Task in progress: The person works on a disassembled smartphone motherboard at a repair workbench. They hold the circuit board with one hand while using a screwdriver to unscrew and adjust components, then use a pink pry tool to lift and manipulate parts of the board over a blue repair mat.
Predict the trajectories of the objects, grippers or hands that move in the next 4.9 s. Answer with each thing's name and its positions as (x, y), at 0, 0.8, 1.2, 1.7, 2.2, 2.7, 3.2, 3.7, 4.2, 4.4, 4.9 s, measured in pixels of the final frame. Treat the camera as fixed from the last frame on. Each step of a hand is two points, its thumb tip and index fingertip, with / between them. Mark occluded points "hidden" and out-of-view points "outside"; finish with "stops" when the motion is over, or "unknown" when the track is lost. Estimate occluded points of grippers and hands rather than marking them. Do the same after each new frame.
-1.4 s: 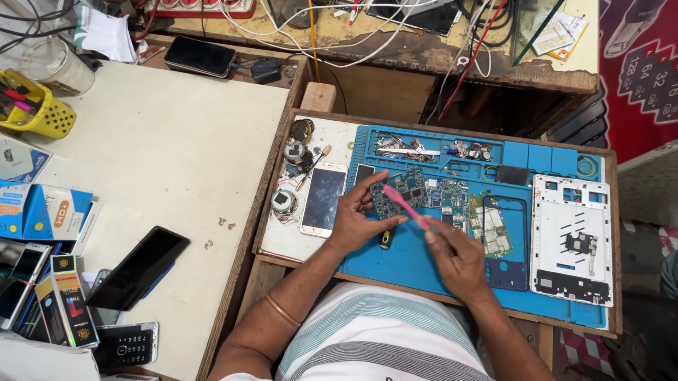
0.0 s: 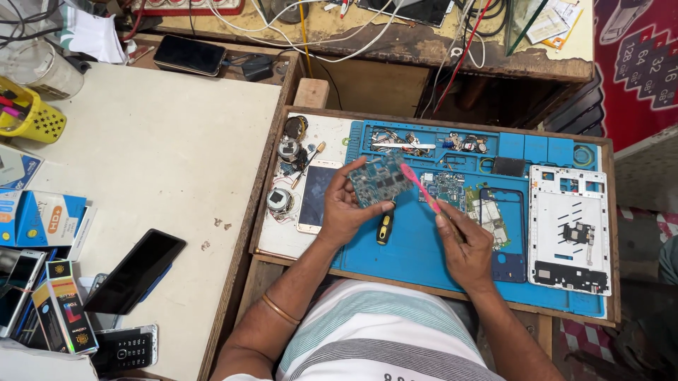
dark teal circuit board: (379, 180) (386, 201) (399, 209) (400, 202) (383, 181) (401, 197) (409, 206) stops
pink toothbrush-like tool: (427, 196) (401, 223) (398, 224) (405, 214) (426, 196) (430, 190) (429, 188) (431, 185) (432, 185) (432, 186) (425, 189)
left hand: (387, 205)/(366, 158) (390, 228)/(385, 175) (403, 241)/(401, 186) (400, 229)/(394, 178) (387, 206)/(371, 157) (399, 223)/(391, 173) (407, 235)/(401, 182) stops
right hand: (438, 221)/(441, 202) (424, 245)/(417, 227) (418, 247)/(413, 228) (424, 239)/(424, 219) (438, 223)/(440, 204) (437, 229)/(433, 213) (438, 226)/(435, 226) stops

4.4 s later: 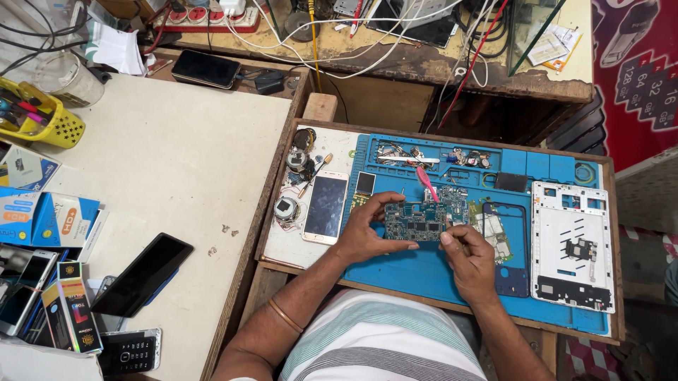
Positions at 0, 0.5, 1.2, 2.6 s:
dark teal circuit board: (415, 222) (414, 222) (400, 206) (401, 200)
pink toothbrush-like tool: (436, 200) (429, 203) (432, 209) (409, 222)
left hand: (412, 250)/(404, 199) (412, 249)/(403, 198) (402, 228)/(386, 182) (403, 223)/(385, 175)
right hand: (445, 238)/(441, 240) (443, 241)/(437, 243) (442, 239)/(445, 220) (426, 247)/(425, 228)

